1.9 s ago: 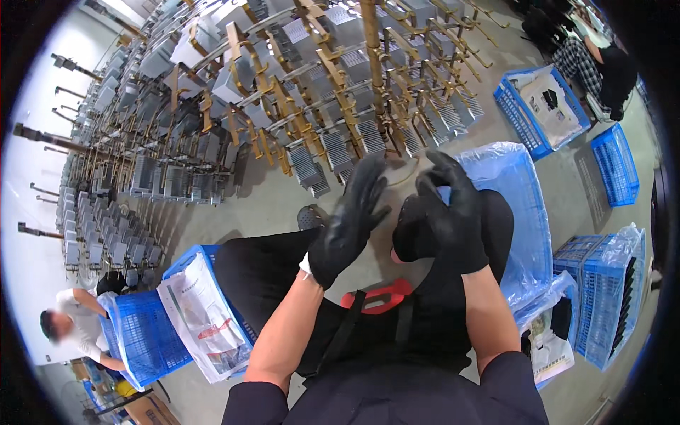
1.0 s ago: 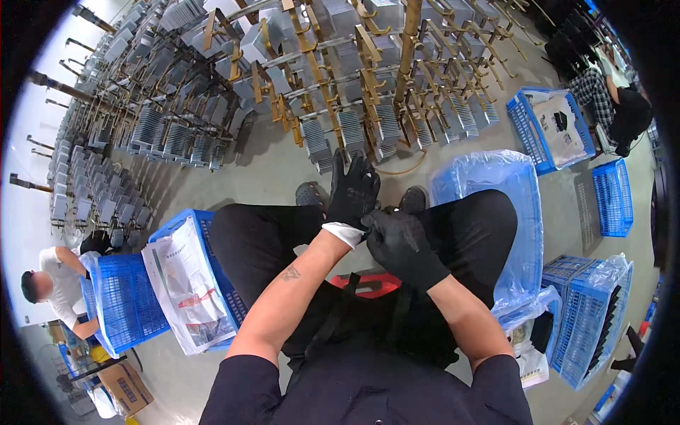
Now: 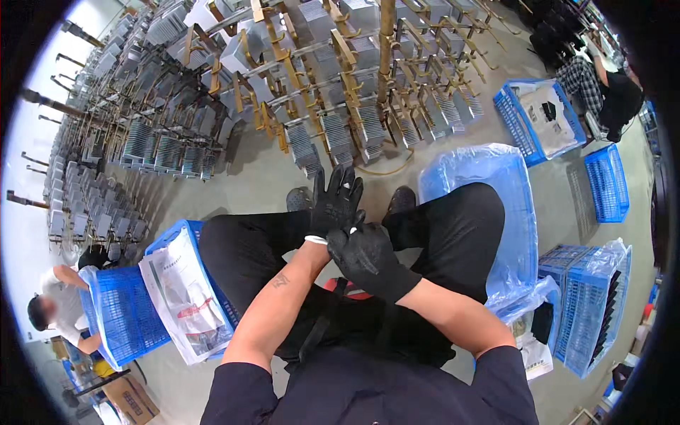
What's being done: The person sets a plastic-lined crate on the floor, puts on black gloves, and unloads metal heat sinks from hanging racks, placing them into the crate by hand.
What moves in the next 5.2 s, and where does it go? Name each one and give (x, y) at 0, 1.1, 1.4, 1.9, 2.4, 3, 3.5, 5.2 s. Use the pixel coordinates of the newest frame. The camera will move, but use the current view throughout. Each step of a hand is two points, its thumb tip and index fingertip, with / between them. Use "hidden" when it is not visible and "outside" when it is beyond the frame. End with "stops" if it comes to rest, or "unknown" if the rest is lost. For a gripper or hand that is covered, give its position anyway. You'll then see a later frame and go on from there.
silver finned heat sink: (370, 124) (370, 124) (370, 124) (370, 124) (370, 124) (370, 124) (370, 122) (381, 142)
left hand: (361, 211)/(359, 180) (314, 170)/(353, 163) (333, 171)/(377, 168) (298, 259)/(315, 201) (347, 223)/(353, 184) (334, 159)/(340, 158) (372, 131)/(369, 144) (367, 158)/(369, 148)
right hand: (334, 252)/(337, 239) (351, 225)/(357, 176) (334, 228)/(335, 178) (332, 289)/(313, 269) (328, 299)/(306, 267) (370, 145)/(374, 134) (368, 128)/(370, 125) (376, 164)/(383, 136)

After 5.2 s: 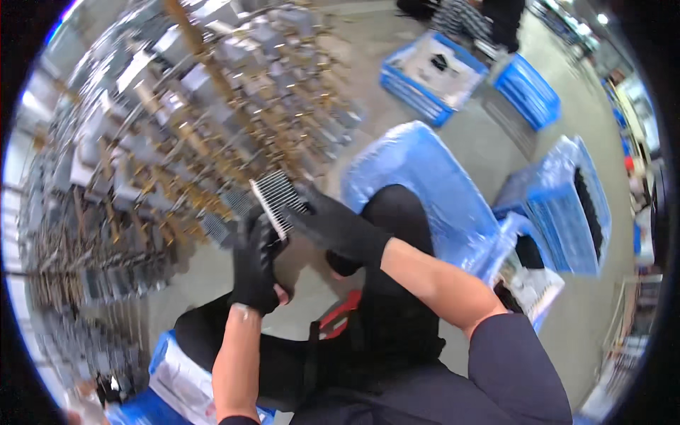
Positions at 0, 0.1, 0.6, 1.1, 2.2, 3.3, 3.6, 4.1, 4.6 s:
silver finned heat sink: (278, 201) (300, 197) (433, 175) (414, 172) (408, 174) stops
silver finned heat sink: (238, 202) (238, 202) (238, 202) (238, 202) (238, 202) (238, 202) (238, 202) (246, 201) (253, 197)
left hand: (271, 223)/(272, 210) (281, 220)/(273, 203) (273, 244)/(266, 230) (289, 290)/(286, 283) (298, 289)/(293, 279) (293, 269)/(288, 267) (236, 241)/(234, 246) (246, 209)/(234, 212) (254, 202)/(247, 204)
right hand: (281, 226)/(280, 193) (310, 228)/(317, 184) (430, 189)/(446, 170) (411, 177)/(418, 162) (361, 212)/(363, 200) (398, 193)/(394, 188) (318, 181)/(314, 171) (250, 216)/(243, 194) (261, 219)/(255, 206)

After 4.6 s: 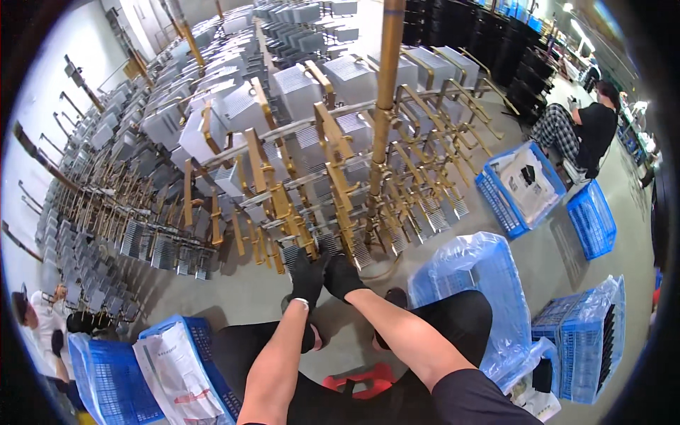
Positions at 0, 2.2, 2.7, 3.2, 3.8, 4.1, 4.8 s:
silver finned heat sink: (327, 249) (452, 287) (448, 275) stops
silver finned heat sink: (292, 256) (292, 256) (292, 256) (292, 256) (286, 262) (297, 255) (336, 285)
left hand: (327, 254)/(317, 251) (327, 342)/(326, 335) (334, 324)/(326, 312) (326, 288)/(320, 295) (293, 266)/(282, 268) (305, 261)/(283, 270) (345, 287)/(338, 301)
right hand: (324, 271)/(322, 256) (445, 285)/(449, 280) (464, 275)/(465, 267) (362, 303)/(353, 285) (358, 304)/(353, 287) (364, 298)/(360, 281) (367, 303)/(356, 286)

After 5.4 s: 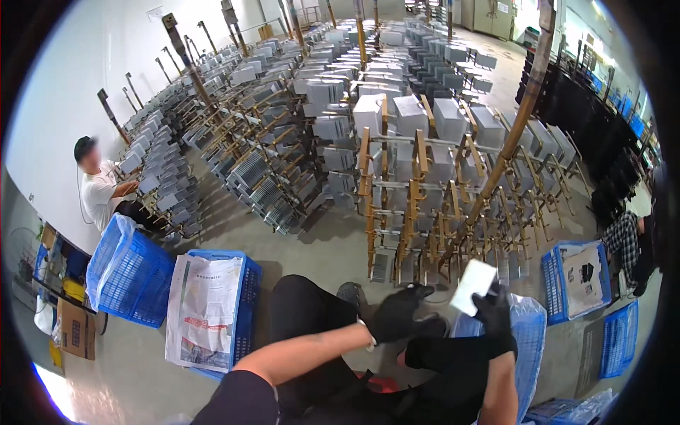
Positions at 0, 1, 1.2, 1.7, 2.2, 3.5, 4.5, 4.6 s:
silver finned heat sink: (474, 287) (488, 329) (491, 331) hidden hidden hidden hidden (488, 333)
left hand: (433, 316)/(429, 287) (362, 326)/(364, 322) (380, 328)/(382, 323) (385, 324)/(384, 314) (394, 328)/(393, 313) (399, 330)/(399, 314) (372, 289)/(366, 286) (387, 284)/(374, 291)
right hand: (475, 296)/(486, 281) (479, 335)/(490, 328) (483, 334)/(495, 327) (481, 339)/(489, 333) (513, 316)/(514, 315) (420, 309)/(425, 295) (419, 297)/(424, 281) (434, 302)/(439, 289)

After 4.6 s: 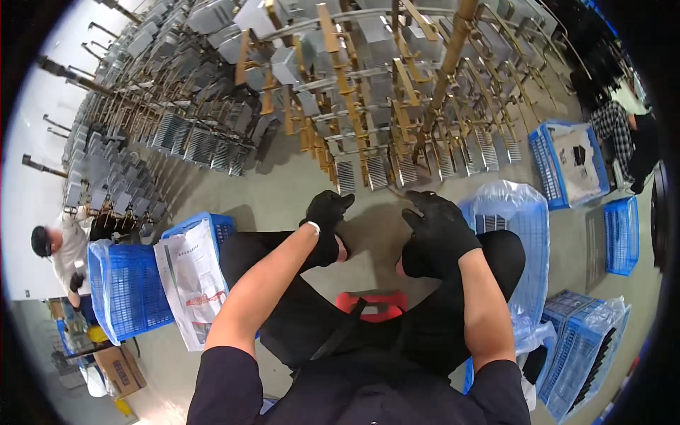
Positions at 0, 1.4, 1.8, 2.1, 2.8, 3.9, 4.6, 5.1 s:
silver finned heat sink: (345, 177) (355, 204) (387, 196) (514, 185) (473, 224) (467, 227) stops
silver finned heat sink: (376, 172) (376, 172) (376, 172) (376, 172) (376, 172) (376, 172) (372, 171) (362, 168)
left hand: (353, 198)/(342, 209) (359, 213)/(348, 212) (392, 227)/(377, 214) (384, 235)/(370, 202) (352, 261)/(352, 250) (358, 194)/(354, 209) (371, 184)/(362, 183) (359, 183)/(349, 180)
right hand: (408, 214)/(411, 196) (378, 234)/(383, 214) (382, 216)/(402, 193) (510, 203)/(530, 184) (470, 231)/(479, 223) (421, 235)/(415, 219) (412, 230)/(414, 214) (397, 228)/(397, 207)

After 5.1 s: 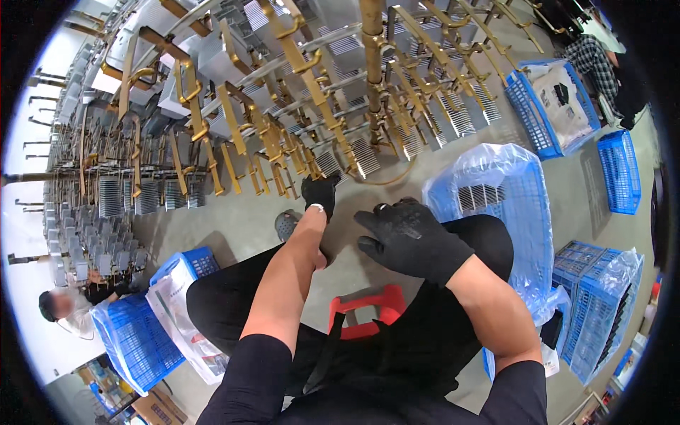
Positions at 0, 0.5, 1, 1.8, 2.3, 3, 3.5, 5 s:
silver finned heat sink: (328, 166) (341, 164) (337, 178) (470, 166) (483, 219) (448, 201) (450, 198) (436, 201)
left hand: (332, 179)/(321, 178) (350, 176)/(327, 180) (341, 190)/(323, 189) (439, 227)/(421, 193) (357, 270)/(357, 258) (357, 271)/(357, 258) (364, 271)/(361, 260) (351, 271)/(352, 261)
right hand: (369, 243)/(364, 217) (375, 242)/(369, 214) (375, 247)/(371, 221) (454, 207)/(506, 158) (473, 227)/(489, 211) (447, 205)/(459, 191) (448, 204)/(453, 190) (479, 267)/(489, 253)

